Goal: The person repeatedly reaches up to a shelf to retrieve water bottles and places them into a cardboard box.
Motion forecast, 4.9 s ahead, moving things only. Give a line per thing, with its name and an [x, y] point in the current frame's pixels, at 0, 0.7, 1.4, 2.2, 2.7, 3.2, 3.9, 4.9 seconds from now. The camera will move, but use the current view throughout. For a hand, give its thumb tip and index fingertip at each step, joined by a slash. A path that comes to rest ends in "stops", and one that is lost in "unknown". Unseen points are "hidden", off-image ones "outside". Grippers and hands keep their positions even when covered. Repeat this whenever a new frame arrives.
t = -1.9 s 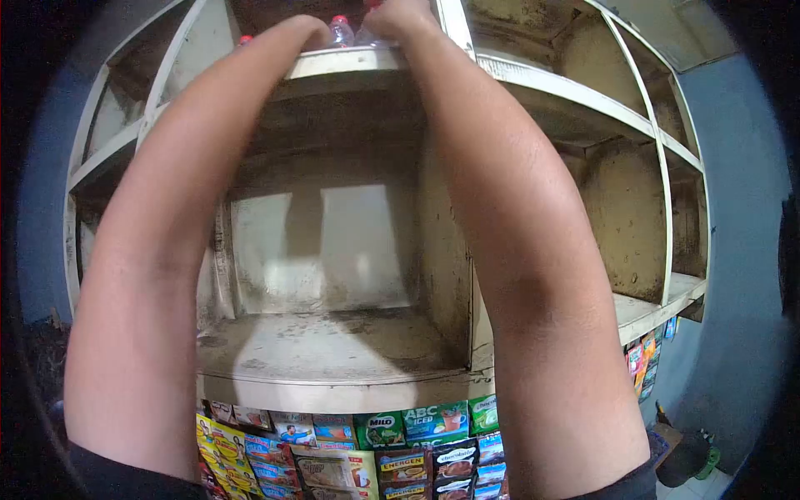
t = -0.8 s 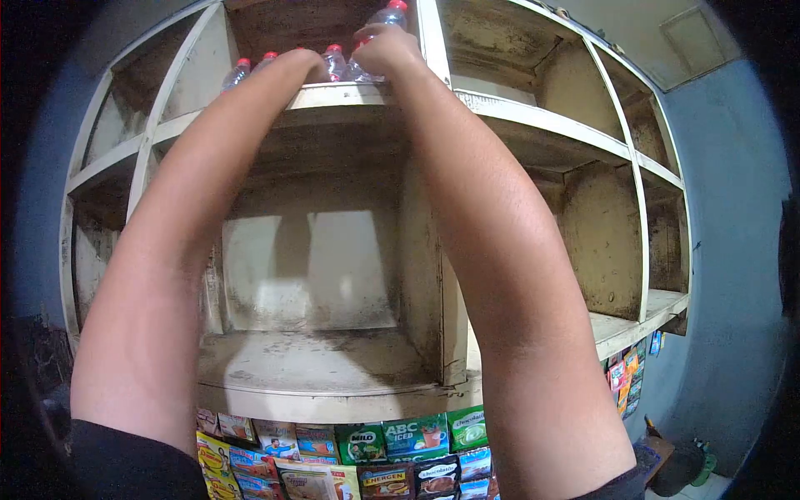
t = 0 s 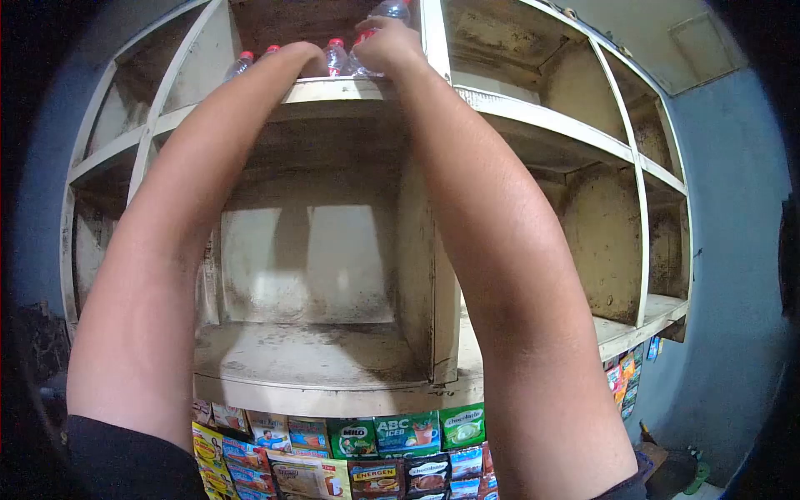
clear Vit water bottle with red cap and label: [382, 30] [384, 32] [380, 16] outside hidden hidden hidden hidden
clear Vit water bottle with red cap and label: [335, 59] [353, 52] [320, 10] [119, 33] hidden hidden hidden hidden
left hand: [321, 87]/[311, 85] [342, 81]/[335, 89] [342, 12]/[293, 22] [127, 25]/[124, 42] unknown
right hand: [349, 49]/[360, 31] [355, 48]/[360, 24] [376, 0]/outside [199, 37]/outside unknown

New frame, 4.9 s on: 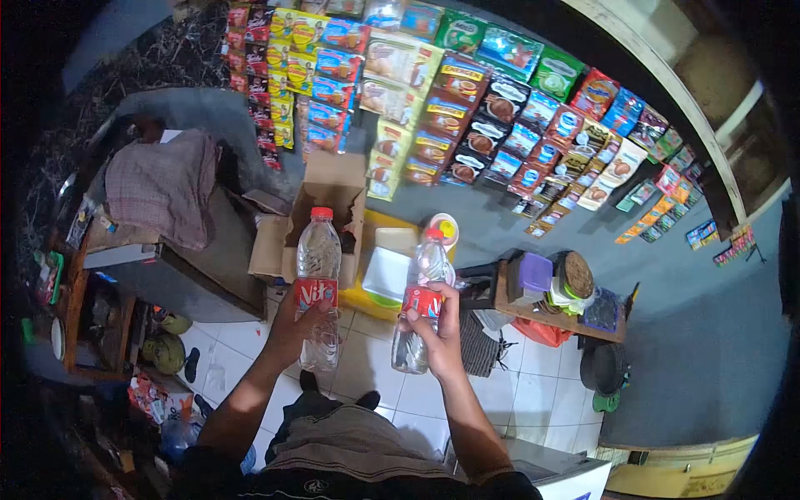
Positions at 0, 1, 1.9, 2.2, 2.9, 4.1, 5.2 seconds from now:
clear Vit water bottle with red cap and label: [422, 301] [320, 228] hidden hidden hidden hidden hidden
clear Vit water bottle with red cap and label: [318, 290] [265, 223] hidden hidden hidden hidden hidden
left hand: [324, 300]/[323, 284] [269, 225]/[272, 223] [326, 239]/[320, 239] [322, 241]/[317, 240] [261, 306]/[263, 292] outside unknown
right hand: [410, 313]/[430, 288] [310, 236]/[326, 210] [324, 252]/[328, 245] [323, 256]/[326, 249] [368, 276]/[370, 263] unknown

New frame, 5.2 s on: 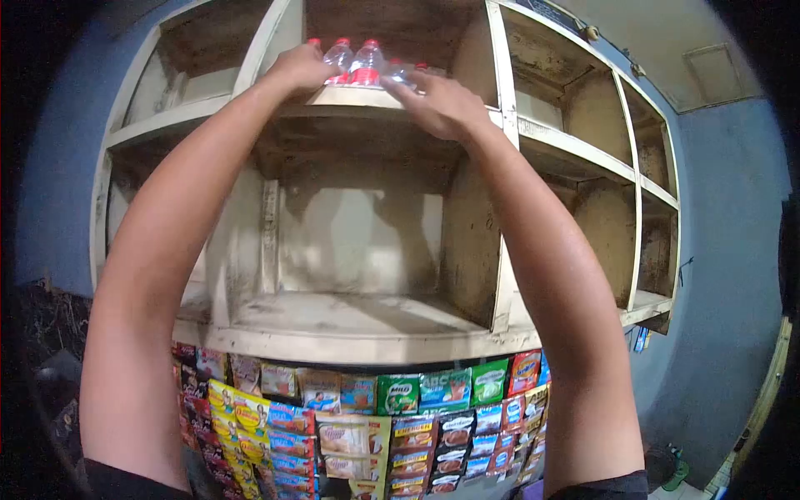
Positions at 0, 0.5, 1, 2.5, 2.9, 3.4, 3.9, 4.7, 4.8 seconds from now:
clear Vit water bottle with red cap and label: [365, 66] [378, 60] [383, 63] [457, 52] [464, 45] [510, 13] [446, 194] outside outside
clear Vit water bottle with red cap and label: [336, 62] [336, 62] hidden [344, 55] [367, 43] outside [71, 160] outside outside
left hand: [344, 69]/[317, 58] [385, 85]/[367, 75] [371, 82]/[360, 75] [331, 81]/[317, 72] [366, 74]/[335, 52] [378, 2]/outside [102, 171]/[103, 125] unknown
right hand: [387, 83]/[413, 79] [403, 88]/[413, 98] [400, 89]/[418, 106] [460, 30]/[484, 47] [452, 33]/[476, 47] [502, 8]/[504, 9] [438, 215]/[445, 173] outside outside

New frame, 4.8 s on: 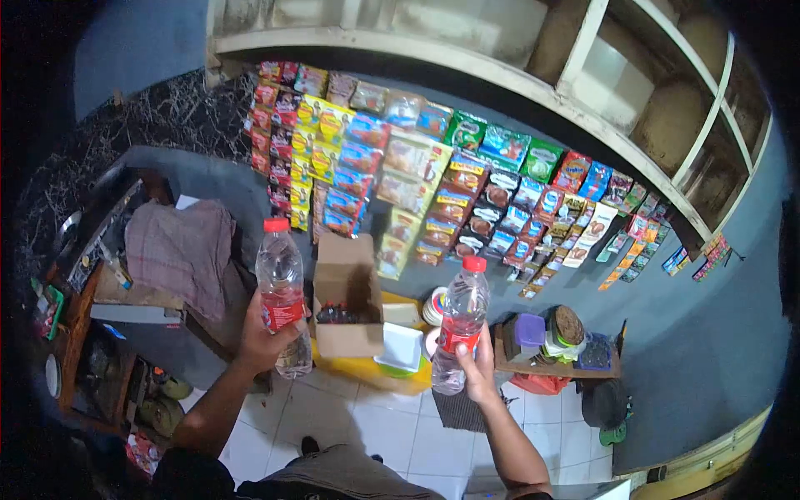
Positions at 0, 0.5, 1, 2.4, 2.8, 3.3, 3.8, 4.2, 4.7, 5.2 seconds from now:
clear Vit water bottle with red cap and label: [460, 327] [451, 337] [395, 335] [363, 313] hidden hidden hidden hidden hidden hidden
clear Vit water bottle with red cap and label: [284, 300] [351, 336] [308, 342] [338, 313] hidden hidden hidden hidden hidden hidden
left hand: [301, 322]/[288, 286] [367, 351]/[354, 329] [322, 352]/[313, 334] [351, 315]/[342, 311] [344, 322]/[337, 318] [346, 311]/[339, 302] [290, 297]/[293, 281] [280, 235]/[284, 213] [367, 108]/[370, 65] outside
right hand: [458, 342]/[464, 313] [453, 343]/[449, 328] [398, 336]/[395, 326] [354, 320]/[357, 317] [353, 328]/[356, 324] [346, 310]/[349, 305] [349, 283]/[356, 272] [407, 245]/[426, 217] [549, 125]/[576, 78] outside

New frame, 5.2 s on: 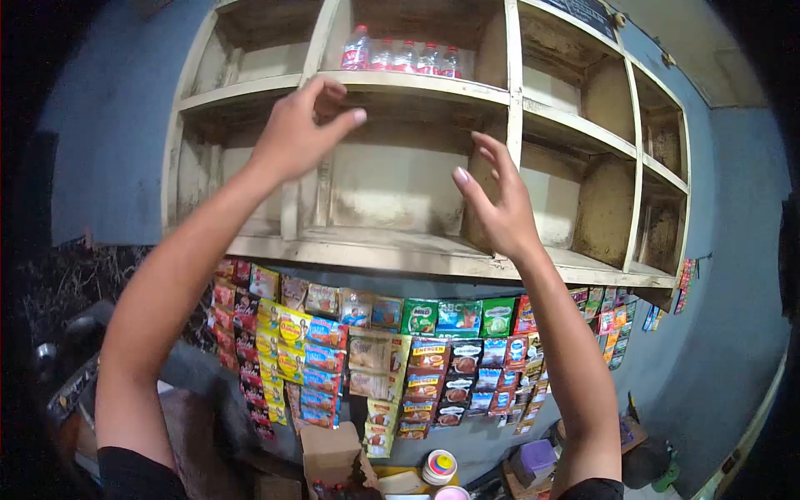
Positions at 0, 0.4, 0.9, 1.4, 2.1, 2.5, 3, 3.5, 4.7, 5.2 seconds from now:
clear Vit water bottle with red cap and label: [355, 50] [361, 48] [356, 41] [368, 41] [524, 44] [519, 75] [530, 78] [528, 66] [525, 72] [495, 151]
clear Vit water bottle with red cap and label: [449, 62] [449, 62] [449, 62] [449, 62] hidden hidden hidden hidden [431, 23] [333, 98]
left hand: [359, 117]/[342, 96] [382, 52]/[353, 40] [380, 65]/[367, 61] [368, 69]/[356, 69] [488, 59]/[486, 45] [484, 66]/[469, 54] [464, 69]/[443, 57] [470, 70]/[445, 55] [462, 28]/outside [359, 97]/[329, 57]
right hand: [458, 176]/[478, 138] [440, 108]/[465, 76] [440, 103]/[465, 84] [440, 102]/[466, 82] [508, 36]/[504, 41] [562, 69]/[546, 68] [555, 83]/[547, 80] [547, 73]/[544, 75] [520, 69]/[526, 67] [468, 145]/[485, 136]

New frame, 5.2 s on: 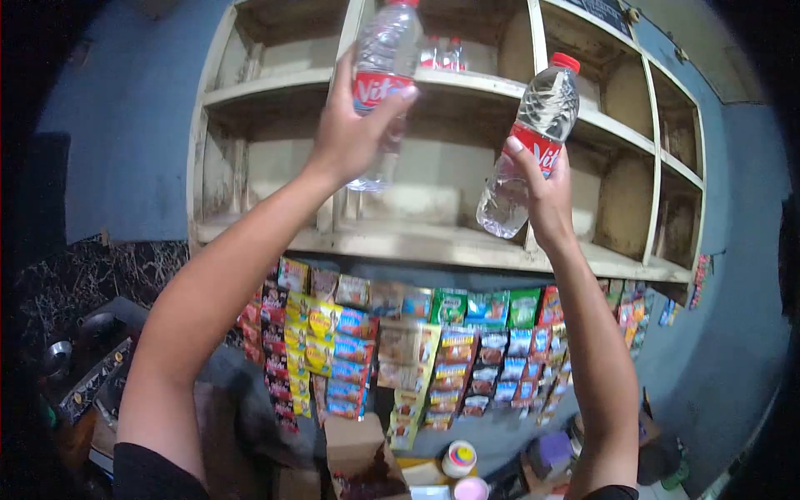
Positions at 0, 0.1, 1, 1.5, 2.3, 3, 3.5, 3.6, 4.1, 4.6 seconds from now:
clear Vit water bottle with red cap and label: [531, 147] [517, 191] [533, 474] [547, 486] outside outside outside outside outside [399, 482]
clear Vit water bottle with red cap and label: [381, 92] [341, 127] [336, 461] outside outside outside outside outside outside [331, 489]
left hand: [412, 93]/[375, 52] [370, 125]/[336, 79] [358, 487]/[329, 433] outside/[406, 485] outside outside outside outside outside [338, 485]/[333, 479]
right hand: [512, 142]/[524, 133] [495, 192]/[509, 175] [515, 488]/[524, 460] [541, 492]/[537, 479] outside outside outside outside outside [386, 487]/[394, 480]

